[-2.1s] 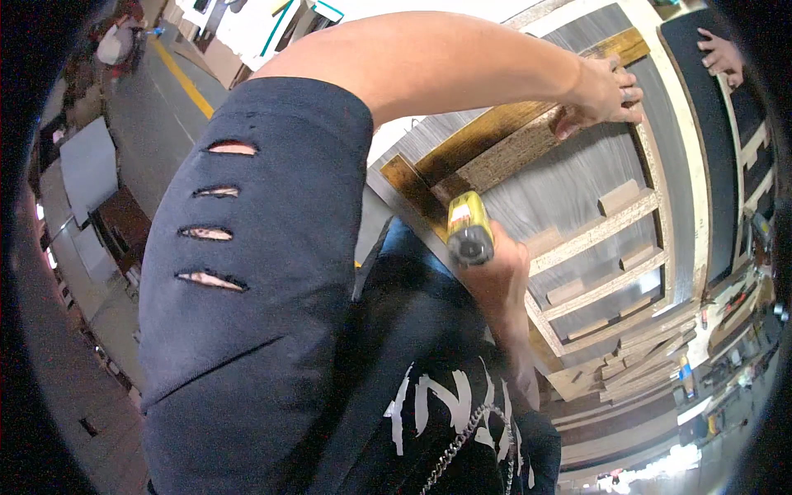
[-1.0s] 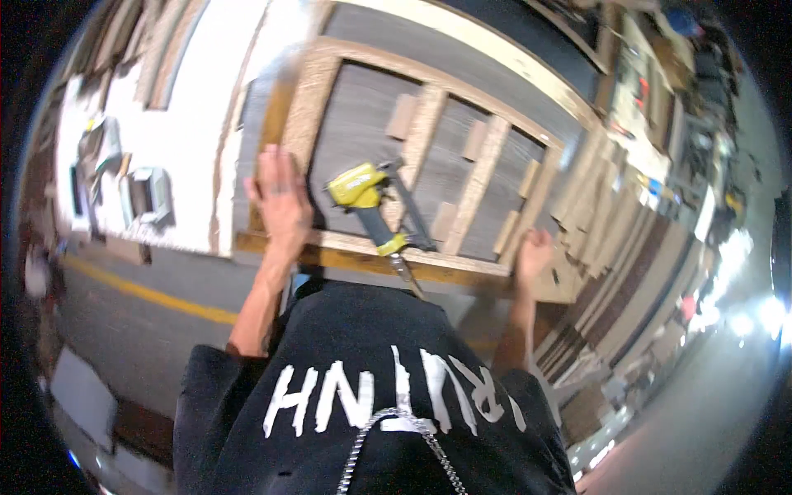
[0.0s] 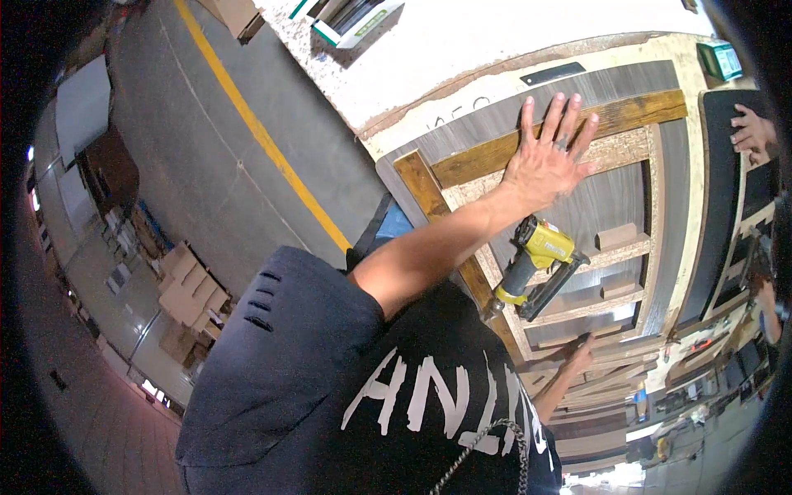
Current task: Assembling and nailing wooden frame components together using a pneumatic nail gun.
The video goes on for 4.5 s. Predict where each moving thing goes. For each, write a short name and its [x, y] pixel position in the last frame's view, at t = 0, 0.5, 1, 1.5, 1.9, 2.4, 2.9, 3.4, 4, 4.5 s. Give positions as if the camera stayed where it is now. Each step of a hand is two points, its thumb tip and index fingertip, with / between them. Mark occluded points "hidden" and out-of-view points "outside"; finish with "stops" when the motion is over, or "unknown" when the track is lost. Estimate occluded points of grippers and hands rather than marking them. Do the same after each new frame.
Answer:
yellow pneumatic nail gun: [540, 260] [540, 260] [540, 260] [540, 260] [540, 260] [536, 253] [658, 336] [666, 222] stops
ladder-shaped chipboard frame: [582, 247] [584, 241] [576, 248] [563, 248] [593, 230] [599, 224] [599, 216] [599, 208] [594, 211] [599, 206]
left hand: [591, 171]/[587, 118] [624, 171]/[643, 112] [617, 166]/[652, 126] [619, 164]/[651, 123] [621, 160]/[653, 120] [620, 157]/[651, 121] unknown
right hand: [591, 333]/[577, 342] [583, 330]/[575, 348] [579, 332]/[577, 353] [579, 337]/[575, 357] [571, 332]/[585, 344] [493, 277]/[543, 273] [658, 337]/[648, 328] [648, 250]/[665, 230] [634, 259]/[661, 237] [638, 257]/[665, 233]

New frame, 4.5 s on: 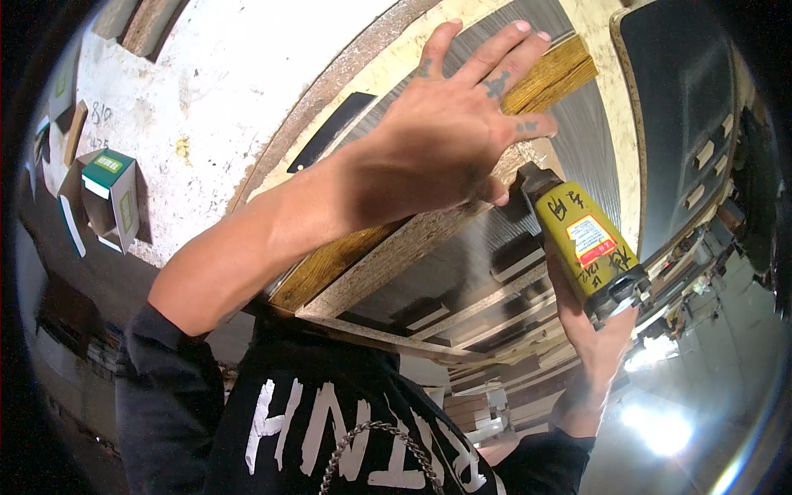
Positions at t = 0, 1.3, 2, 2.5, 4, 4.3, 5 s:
yellow pneumatic nail gun: [583, 241] [363, 366] [360, 365] [347, 361] [508, 365] [529, 347] hidden
ladder-shaped chipboard frame: [470, 266] [392, 341] [390, 340] [398, 334] [486, 272] [460, 220] [503, 420]
left hand: [498, 143]/[542, 99] [317, 315]/[332, 281] [318, 310]/[338, 281] [321, 302]/[339, 270] [364, 238]/[357, 216] [339, 187]/[324, 167] outside/[431, 438]
right hand: [548, 294]/[586, 242] [370, 366]/[373, 347] [364, 366]/[377, 347] [360, 365]/[367, 350] [494, 354]/[504, 350] [508, 336]/[523, 336] [554, 402]/[558, 374]

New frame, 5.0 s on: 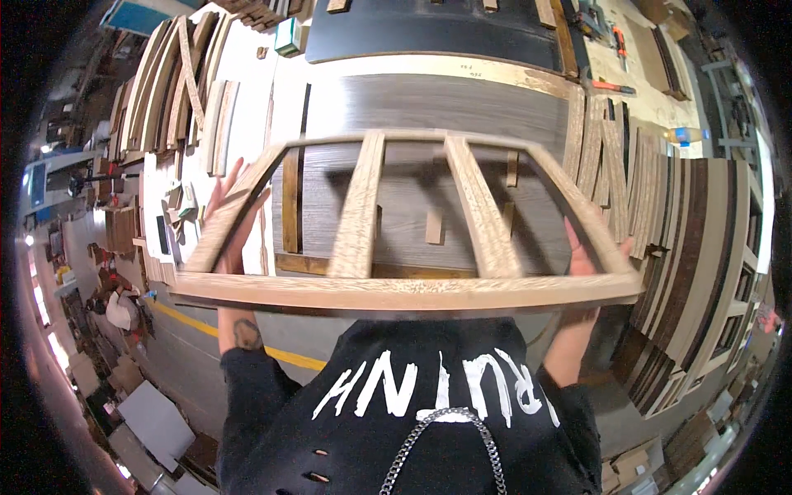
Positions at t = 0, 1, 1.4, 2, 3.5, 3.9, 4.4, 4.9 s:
yellow pneumatic nail gun: hidden [584, 249] [582, 242] [584, 244] [546, 281] [543, 282] [537, 280] [570, 193]
ladder-shaped chipboard frame: [415, 223] [419, 180] [420, 186] [423, 191] [443, 224] [438, 229] [441, 230] [431, 203]
left hand: [218, 185]/[244, 162] [358, 249]/[352, 246] [346, 240]/[341, 237] [458, 251]/[417, 225] [453, 249]/[425, 225] stops
right hand: [619, 239]/[589, 209] [524, 213]/[540, 211] [561, 250]/[588, 241] [570, 259]/[603, 247] [553, 297]/[549, 275] [553, 304]/[546, 276] [547, 300]/[543, 277] [568, 222]/[572, 199]

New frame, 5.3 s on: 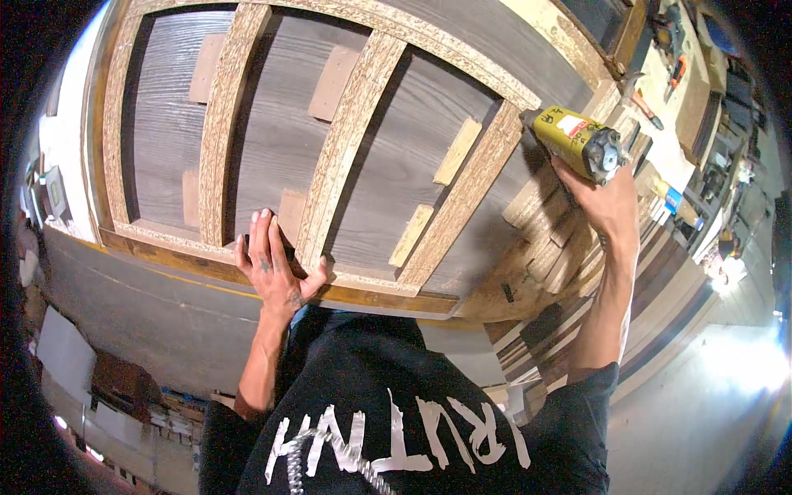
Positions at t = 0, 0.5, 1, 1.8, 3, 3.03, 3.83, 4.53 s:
yellow pneumatic nail gun: [573, 141] [573, 146] [567, 140] [592, 146] [571, 154] [582, 155] [569, 159] [574, 162]
ladder-shaped chipboard frame: [303, 136] [302, 140] [304, 140] [301, 131] [301, 120] [301, 119] [306, 115] [294, 126]
left hand: [321, 255]/[273, 218] [321, 256]/[271, 220] [321, 256]/[274, 221] [461, 96]/[507, 66] [470, 99]/[503, 76] [470, 100]/[502, 76] [470, 102]/[508, 78] [372, 34]/outside
right hand: [560, 166]/[572, 141] [550, 171]/[561, 146] [543, 160]/[557, 145] [572, 171]/[579, 153] [555, 181]/[578, 159] [562, 178]/[578, 161] [553, 190]/[574, 165] [555, 188]/[567, 169]

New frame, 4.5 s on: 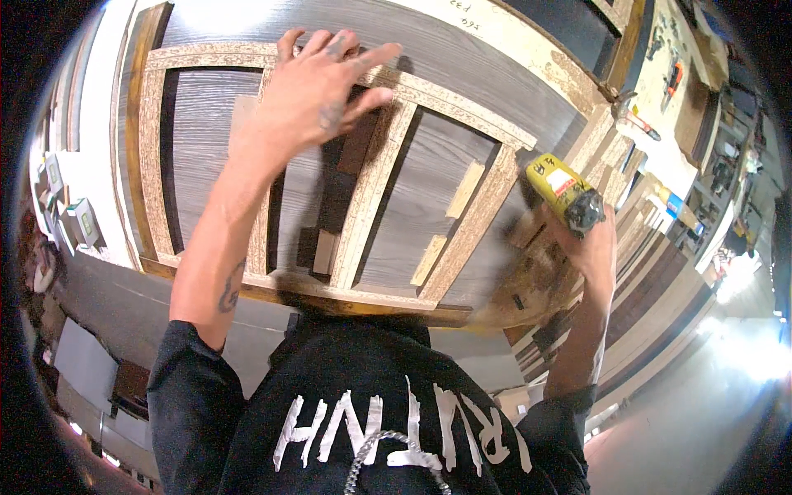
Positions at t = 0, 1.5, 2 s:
yellow pneumatic nail gun: [563, 193] [557, 213] [478, 162]
ladder-shaped chipboard frame: [324, 179] [325, 169] [303, 166]
left hand: [382, 94]/[388, 50] [452, 122]/[479, 101] [302, 83]/[302, 50]
right hand: [547, 217]/[557, 199] [540, 237]/[561, 213] [450, 201]/[496, 185]

